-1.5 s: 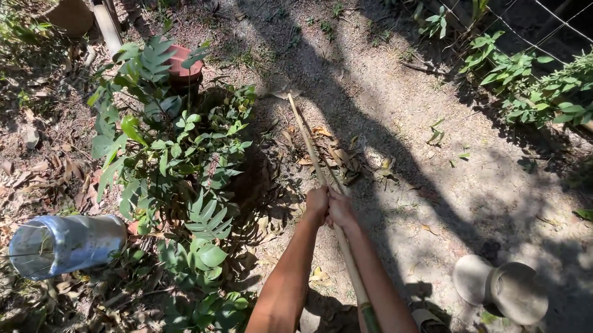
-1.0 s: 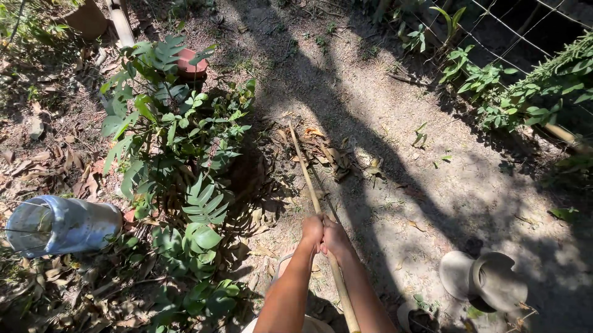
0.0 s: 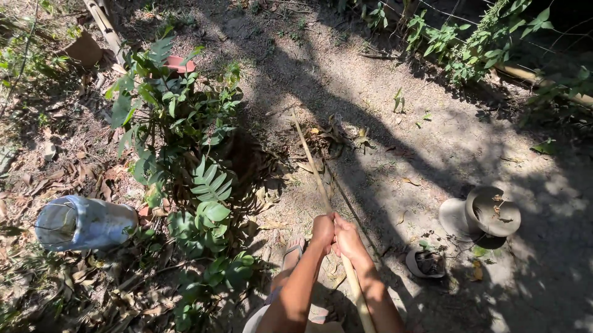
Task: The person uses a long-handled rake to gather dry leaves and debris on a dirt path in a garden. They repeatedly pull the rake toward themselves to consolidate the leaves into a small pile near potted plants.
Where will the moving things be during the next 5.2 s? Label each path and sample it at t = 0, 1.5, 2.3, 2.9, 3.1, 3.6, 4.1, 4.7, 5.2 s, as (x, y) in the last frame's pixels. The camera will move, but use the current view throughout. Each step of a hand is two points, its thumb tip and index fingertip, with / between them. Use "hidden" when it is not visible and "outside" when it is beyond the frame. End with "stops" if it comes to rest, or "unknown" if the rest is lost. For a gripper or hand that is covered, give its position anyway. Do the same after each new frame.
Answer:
long bamboo-handled rake: (328, 205) (338, 229) (347, 207) (368, 170) (366, 175) (353, 227) (349, 283) (382, 221) (399, 172)
small pile of dry leaves: (315, 145) (324, 151) (325, 153) (325, 153) (325, 153) (327, 158) (323, 175) (339, 165) (339, 165)
left hand: (298, 241)/(304, 225) (338, 244)/(340, 245) (352, 226)/(354, 229) (370, 176)/(371, 178) (370, 182)/(370, 184) (361, 233)/(361, 235) (357, 293)/(356, 293) (389, 229)/(386, 228) (401, 178)/(399, 177)
right hand: (337, 225)/(335, 214) (344, 252)/(343, 240) (354, 228)/(351, 219) (375, 179)/(372, 171) (370, 188)/(367, 179) (355, 255)/(355, 235) (353, 300)/(337, 312) (385, 240)/(382, 235) (404, 181)/(406, 172)

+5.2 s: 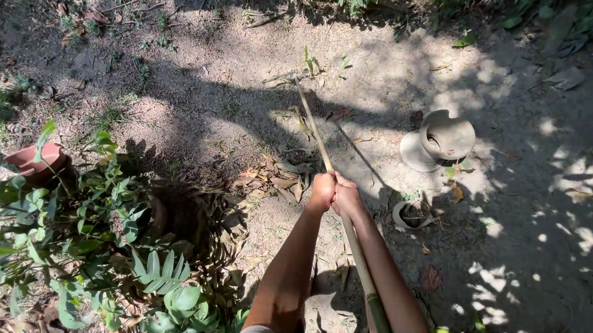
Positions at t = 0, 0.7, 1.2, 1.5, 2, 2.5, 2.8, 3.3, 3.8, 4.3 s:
long bamboo-handled rake: (331, 170) (333, 226) (340, 301) (344, 303) (366, 202) (376, 195) (376, 234) (372, 326) (349, 311) (296, 248)
small pile of dry leaves: (276, 177) (276, 177) (270, 177) (279, 170) (279, 170) (279, 170) (279, 170) (279, 170) (279, 170) (264, 174)
left hand: (336, 173)/(334, 173) (345, 231)/(341, 229) (357, 321)/(351, 317) (359, 325)/(353, 321) (370, 215)/(365, 219) (380, 209)/(377, 216) (379, 244)/(378, 252) (375, 330)/outside (354, 318)/outside (305, 255)/(310, 266)
right hand: (340, 182)/(338, 169) (329, 250)/(326, 243) (348, 318)/(338, 330) (349, 330)/(338, 317) (373, 227)/(366, 213) (383, 215)/(379, 203) (389, 249)/(369, 259) outside/(369, 332) outside/(352, 320) (304, 270)/(301, 253)

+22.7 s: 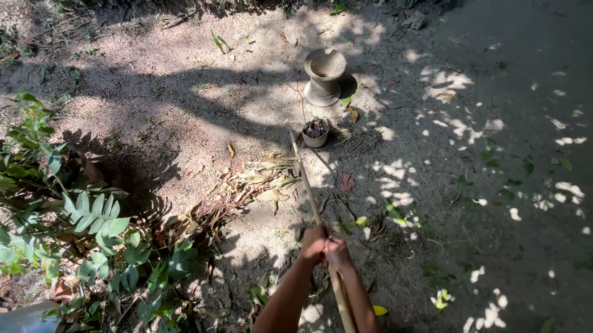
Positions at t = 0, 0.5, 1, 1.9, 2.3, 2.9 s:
long bamboo-handled rake: (318, 220) (340, 280) (331, 295) (277, 226) (290, 238) (334, 304)
small pile of dry leaves: (259, 181) (262, 193) (241, 199) (241, 199) (237, 193) (251, 223)
left hand: (325, 226)/(329, 235) (348, 290)/(357, 300) (335, 289)/(344, 305) (289, 223)/(296, 232) (305, 239)/(310, 242) (339, 297)/(353, 301)

